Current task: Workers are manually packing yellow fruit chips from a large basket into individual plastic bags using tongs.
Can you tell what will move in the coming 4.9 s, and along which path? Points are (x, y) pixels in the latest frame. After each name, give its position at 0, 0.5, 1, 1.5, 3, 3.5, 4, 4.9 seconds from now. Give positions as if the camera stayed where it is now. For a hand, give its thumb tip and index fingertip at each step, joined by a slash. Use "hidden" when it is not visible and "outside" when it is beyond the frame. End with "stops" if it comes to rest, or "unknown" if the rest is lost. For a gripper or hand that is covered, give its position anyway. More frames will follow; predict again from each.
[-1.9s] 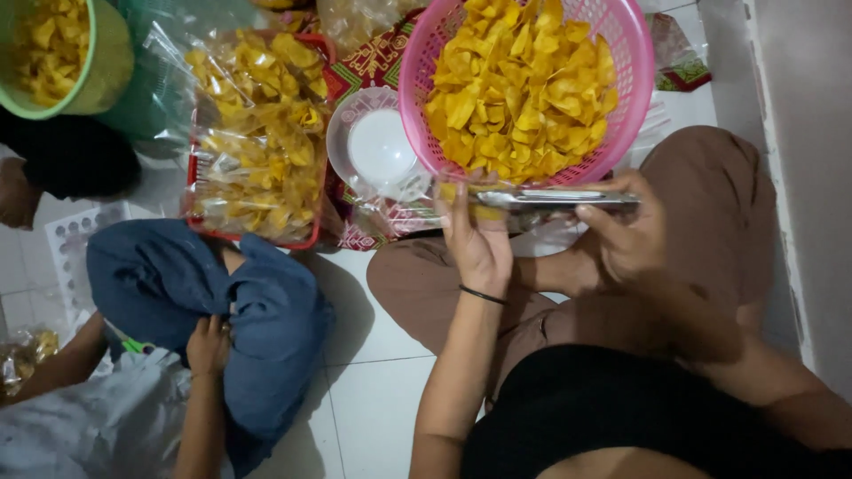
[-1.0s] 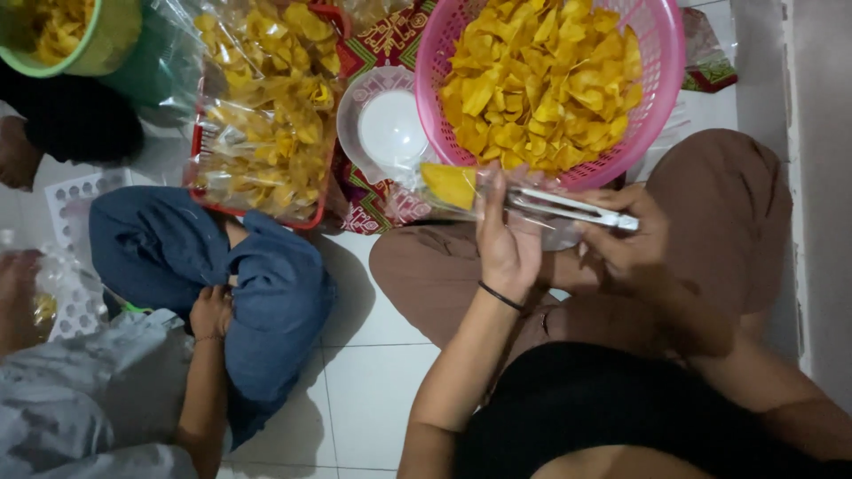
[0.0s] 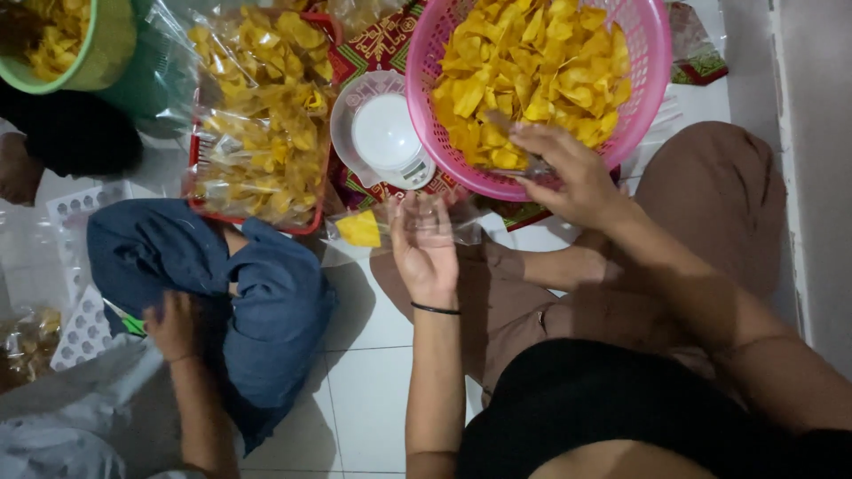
metal tongs: (522, 149) (556, 143) (567, 136) (581, 137) (669, 76) (601, 114) (652, 89) (676, 120)
small clear plastic bag: (406, 226) (407, 229) (409, 229) (419, 227) (411, 242) (408, 247) (411, 243) (430, 225)
angular yellow fruit chip: (358, 229) (360, 230) (364, 230) (374, 228) (366, 245) (366, 250) (367, 244) (383, 221)
left hand: (397, 213)/(392, 201) (400, 214)/(393, 203) (402, 216)/(396, 203) (415, 213)/(412, 205) (403, 231)/(397, 217) (399, 233)/(396, 221) (403, 229)/(398, 218) (425, 207)/(428, 197)
right hand: (516, 179)/(514, 140) (531, 161)/(545, 121) (552, 143)/(558, 122) (565, 150)/(591, 104) (649, 104)/(676, 48) (578, 132)/(587, 96) (618, 120)/(653, 51) (650, 141)/(663, 108)

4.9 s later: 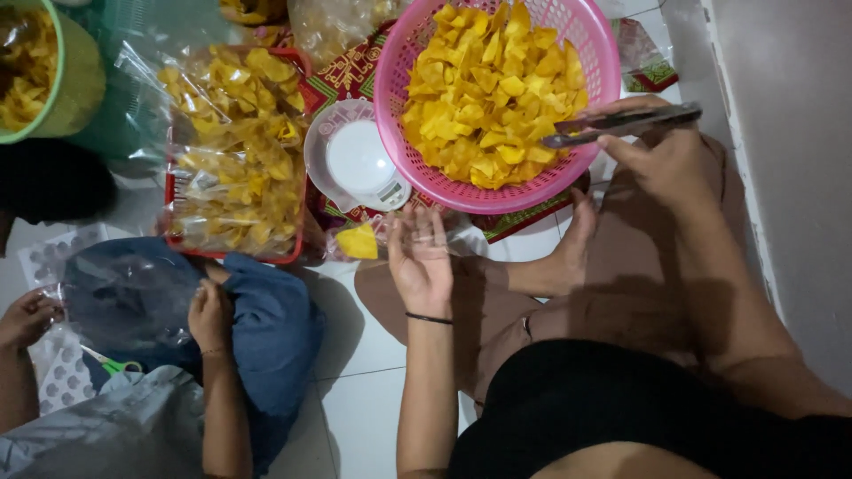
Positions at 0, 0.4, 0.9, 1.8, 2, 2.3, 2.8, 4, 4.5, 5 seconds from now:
metal tongs: (623, 124) (644, 111) (631, 121) (580, 176) (573, 178) (569, 193) (574, 192) (561, 157) (450, 227) (528, 168)
small clear plastic bag: (403, 241) (404, 241) (408, 232) (414, 213) (427, 209) (455, 203) (453, 202) (342, 230) (336, 254) (342, 250)
angular yellow fruit chip: (357, 241) (357, 242) (364, 234) (366, 216) (381, 207) (409, 201) (408, 208) (314, 241) (312, 279) (312, 272)
round yellow fruit chip: hidden (555, 128) (537, 132) (480, 208) (473, 204) (459, 192) (455, 194) (397, 243) (399, 239) (427, 176)
left hand: (397, 223)/(399, 213) (395, 226)/(390, 214) (402, 216)/(396, 203) (416, 198)/(411, 186) (432, 196)/(426, 184) (470, 191)/(461, 172) (426, 201)/(458, 169) (231, 289)/(229, 277) (175, 311)/(182, 307) (174, 310)/(180, 309)
right hand: (602, 144)/(609, 113) (625, 126)/(634, 103) (613, 134)/(624, 109) (552, 191)/(554, 158) (547, 192)/(549, 162) (537, 205)/(545, 178) (547, 217)/(557, 183) (574, 196)/(560, 176) (445, 232)/(447, 219) (507, 180)/(515, 159)

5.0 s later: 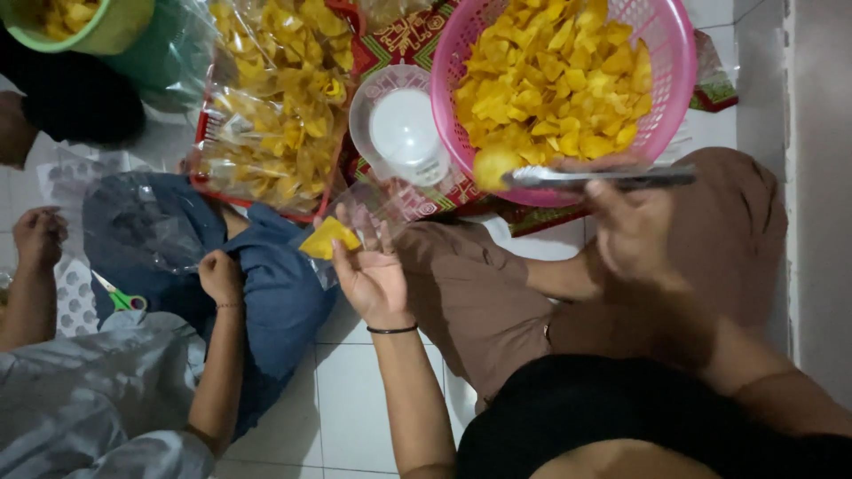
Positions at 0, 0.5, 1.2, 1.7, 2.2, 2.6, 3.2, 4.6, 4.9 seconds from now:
metal tongs: (599, 177) (650, 168) (689, 189) (667, 183) (638, 189) (701, 203) (679, 263) (586, 158) (616, 147)
small clear plastic bag: (362, 222) (408, 200) (433, 191) (463, 172) (541, 177) (572, 171) (544, 227) (461, 226) (458, 231)
angular yellow fruit chip: (329, 239) (359, 210) (393, 203) (414, 169) (516, 155) (559, 137) hidden hidden hidden
round yellow fruit chip: (497, 168) (525, 146) (563, 170) (549, 179) (530, 166) (574, 153) hidden hidden hidden
left hand: (188, 254)/(194, 254) (192, 246)/(193, 237) (289, 241)/(288, 237) (503, 186)/(490, 163) (522, 178)/(532, 160) (544, 201)/(555, 182) (578, 234)/(564, 181) (494, 234)/(467, 204) (485, 235)/(444, 200)
right hand: (574, 185)/(586, 165) (621, 183)/(642, 155) (652, 192)/(665, 170) (639, 201)/(657, 173) (599, 206)/(627, 172) (654, 210)/(687, 178) (728, 247)/(737, 222) (565, 180)/(585, 122) (579, 156)/(605, 113)

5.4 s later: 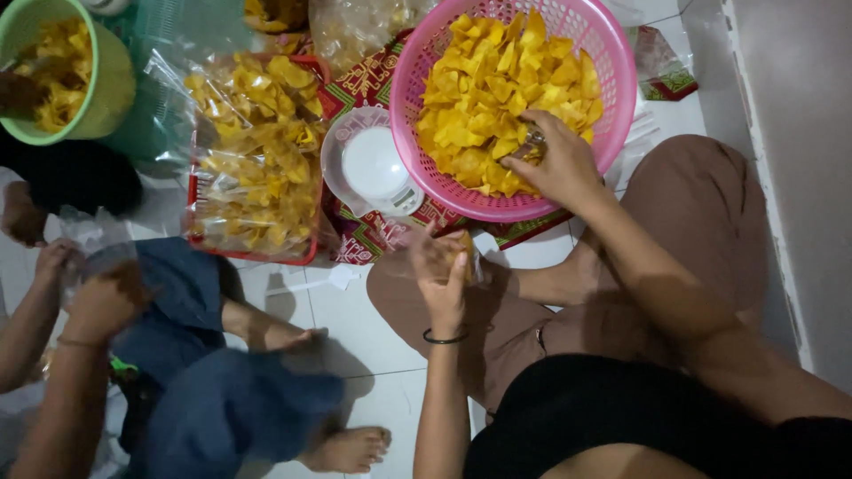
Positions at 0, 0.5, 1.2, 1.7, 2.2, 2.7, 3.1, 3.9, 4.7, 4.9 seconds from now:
metal tongs: (530, 142) (587, 125) (617, 144) (613, 127) (672, 111) (643, 124) (630, 135) (694, 101) (615, 116) (591, 129)
small clear plastic bag: (439, 250) (420, 252) (427, 248) (441, 247) (478, 210) (471, 202) (474, 200) (469, 203) (367, 260) (376, 269)
left hand: (466, 254)/(426, 222) (446, 254)/(412, 235) (451, 257)/(423, 238) (467, 250)/(437, 228) (481, 231)/(448, 208) (485, 212)/(448, 187) (488, 213)/(454, 183) (492, 229)/(450, 192) (385, 255)/(369, 224) (394, 261)/(381, 237)
right hand: (508, 164)/(525, 117) (544, 138)/(561, 118) (589, 181)/(578, 134) (566, 152)/(579, 132) (640, 117)/(649, 91) (582, 124)/(601, 100) (578, 136)/(599, 114) (651, 120)/(680, 71) (575, 145)/(602, 84) (557, 160)/(574, 97)

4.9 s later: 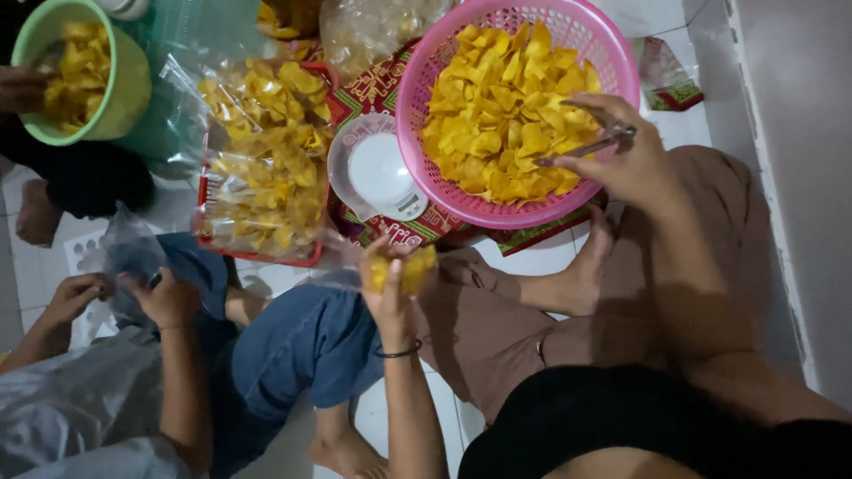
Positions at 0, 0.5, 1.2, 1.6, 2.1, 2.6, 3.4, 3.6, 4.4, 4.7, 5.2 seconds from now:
metal tongs: (591, 134) (615, 122) (646, 99) (588, 126) (656, 107) (614, 140) (576, 115) (580, 115) (577, 119) (580, 112) (578, 111)
small clear plastic bag: (379, 267) (426, 254) (438, 243) (439, 241) (447, 233) (442, 230) (374, 165) (382, 171) (385, 178) (387, 171) (385, 169)
left hand: (397, 260)/(384, 237) (450, 253)/(426, 235) (459, 244)/(437, 226) (461, 244)/(437, 226) (456, 231)/(420, 212) (459, 231)/(418, 211) (394, 174)/(372, 141) (408, 221)/(367, 191) (448, 226)/(417, 204) (446, 222)/(417, 197) (442, 214)/(418, 194)
right hand: (558, 165)/(575, 103) (571, 143)/(581, 119) (605, 119)/(622, 92) (555, 152)/(564, 134) (637, 116)/(637, 97) (579, 162)/(591, 122) (542, 120)/(574, 93) (544, 120)/(576, 93) (541, 123)/(573, 95) (555, 124)/(579, 91) (545, 122)/(576, 93)

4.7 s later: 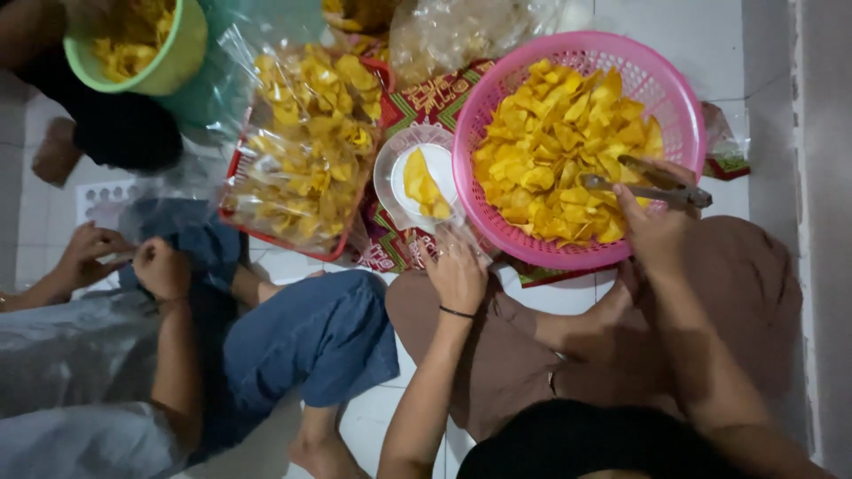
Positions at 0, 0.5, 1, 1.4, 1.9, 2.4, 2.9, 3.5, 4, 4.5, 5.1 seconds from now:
metal tongs: (650, 182) (646, 179) (643, 182) (644, 180) (646, 182) (646, 178) (645, 182) (643, 174) (647, 191) (624, 342) (584, 337)
small clear plastic bag: (430, 193) (428, 190) (426, 190) (428, 191) (429, 190) (428, 185) (423, 199) (245, 151) hidden hidden hidden
small clear plastic bag: hidden hidden hidden hidden hidden hidden hidden hidden (255, 214) (567, 313) (571, 321)
left hand: (478, 256)/(455, 226) (475, 247)/(456, 222) (479, 250)/(457, 223) (483, 247)/(456, 224) (492, 227)/(464, 221) (505, 271)/(477, 239) (425, 225)/(436, 220) (270, 152)/(279, 158) (305, 180)/(266, 181) (586, 363)/(563, 273) (610, 365)/(582, 330)
right hand: (620, 187)/(655, 162) (608, 182)/(648, 162) (607, 182)/(647, 162) (606, 180)/(645, 161) (608, 179)/(649, 163) (604, 177)/(644, 160) (614, 183)/(651, 162) (613, 179)/(652, 158) (604, 194)/(647, 176) (598, 368)/(601, 304) (606, 379)/(583, 326)

